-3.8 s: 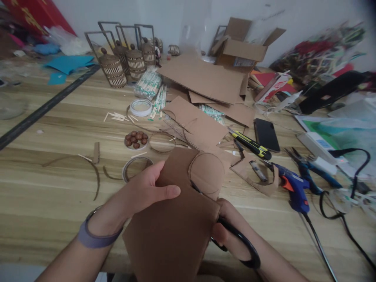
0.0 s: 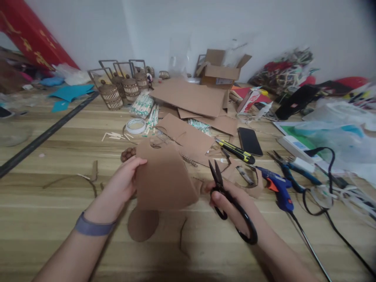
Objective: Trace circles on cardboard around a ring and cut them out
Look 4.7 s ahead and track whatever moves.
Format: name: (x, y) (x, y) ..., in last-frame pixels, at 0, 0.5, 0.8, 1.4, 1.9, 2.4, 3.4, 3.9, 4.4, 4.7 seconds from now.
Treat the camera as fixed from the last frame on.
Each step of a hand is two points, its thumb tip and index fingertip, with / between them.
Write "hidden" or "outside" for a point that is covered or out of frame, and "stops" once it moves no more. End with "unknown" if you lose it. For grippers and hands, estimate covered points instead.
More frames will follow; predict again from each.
black scissors: (226, 197) (195, 195) (195, 194) (220, 188) (220, 192) (218, 202) (217, 218) stops
large notched cardboard sheet: (164, 179) (190, 127) (204, 102) stops
cardboard piece with traced circle: (203, 189) (203, 189) (203, 189) (191, 201) (190, 201) (184, 197) (184, 211) stops
left hand: (149, 161)/(150, 155) (182, 116)/(181, 112) (189, 125)/(187, 125) (194, 190)/(185, 180) (193, 204)/(188, 191) (187, 186)/(183, 181) (192, 201)/(190, 197) (192, 201)/(191, 197) (192, 202)/(192, 201) (192, 203)/(193, 203)
right hand: (207, 189)/(206, 194) (196, 202)/(187, 186) (192, 198)/(188, 189) (200, 184)/(200, 178) (202, 191)/(199, 183) (196, 197)/(198, 190) (202, 221)/(215, 230) (202, 223)/(215, 231) (206, 224)/(216, 234) (206, 225)/(215, 235)

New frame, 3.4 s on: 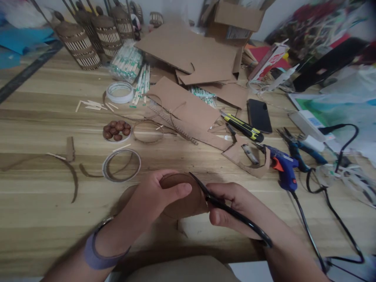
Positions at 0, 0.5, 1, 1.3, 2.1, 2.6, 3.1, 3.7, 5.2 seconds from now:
left hand: (193, 186)/(188, 180) (193, 186)/(190, 180) (192, 188)/(192, 185) (192, 190)/(193, 188) (191, 192)/(191, 188) (191, 193)/(191, 189) (190, 192)/(191, 189) (190, 192)/(190, 190) (192, 182)/(188, 178)
right hand: (208, 217)/(217, 217) (207, 217)/(217, 217) (213, 222)/(218, 220) (213, 222)/(217, 222) (213, 224)/(208, 224) (210, 223)/(209, 225) (207, 218)/(211, 223) (205, 216)/(211, 222) (210, 227)/(201, 210)

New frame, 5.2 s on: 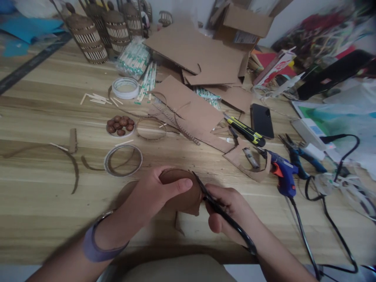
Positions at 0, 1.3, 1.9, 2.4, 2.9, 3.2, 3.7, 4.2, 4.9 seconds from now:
cardboard piece with traced circle: (180, 191) (180, 194) (179, 195) (177, 196) (177, 196) (176, 196) (178, 198) (177, 199) (178, 195)
left hand: (194, 181)/(189, 177) (195, 187)/(195, 185) (194, 186)/(193, 185) (194, 187)/(192, 185) (193, 187)/(193, 185) (193, 187)/(191, 184) (193, 190)/(193, 190) (194, 190)/(191, 191) (191, 184)/(190, 183)
right hand: (211, 225)/(200, 209) (212, 223)/(203, 218) (209, 221)/(203, 218) (211, 222)/(204, 219) (208, 221)/(204, 219) (213, 229)/(201, 218) (206, 226)/(204, 220) (202, 221)/(207, 222) (216, 232)/(201, 217)

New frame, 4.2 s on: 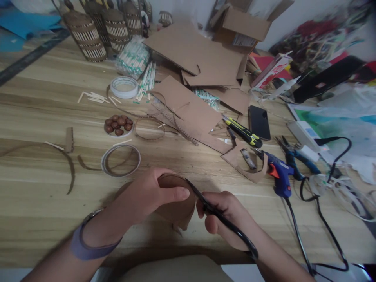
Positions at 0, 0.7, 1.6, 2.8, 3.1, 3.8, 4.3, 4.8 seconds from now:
left hand: (192, 191)/(189, 192) (189, 184)/(188, 184) (190, 187)/(190, 186) (192, 190)/(189, 190) (191, 189)/(189, 190) (194, 193)/(194, 196) (193, 194)/(191, 195) (191, 188)/(187, 185)
right hand: (200, 222)/(204, 223) (213, 233)/(199, 217) (209, 225)/(205, 221) (209, 223)/(205, 223) (212, 231)/(202, 221) (211, 230)/(202, 221) (207, 226)/(204, 223) (205, 226)/(202, 219)

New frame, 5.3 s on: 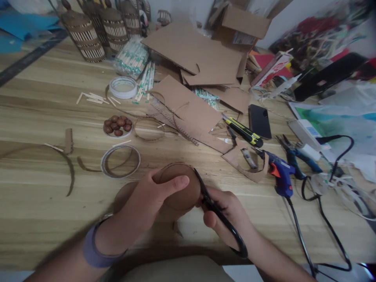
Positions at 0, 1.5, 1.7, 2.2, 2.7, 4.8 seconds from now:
right hand: (206, 220)/(199, 211) (208, 214)/(204, 217) (207, 214)/(205, 217) (208, 218)/(202, 215) (208, 211)/(205, 217) (229, 233)/(202, 219)

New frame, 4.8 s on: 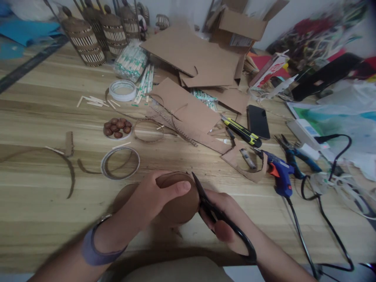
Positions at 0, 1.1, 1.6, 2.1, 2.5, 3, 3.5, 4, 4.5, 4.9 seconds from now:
right hand: (227, 232)/(201, 220) (221, 222)/(203, 222) (222, 242)/(200, 220) (219, 235)/(201, 222) (228, 245)/(200, 221) (218, 233)/(201, 223) (216, 228)/(203, 225) (218, 224)/(204, 226) (213, 224)/(205, 227) (220, 241)/(202, 224)

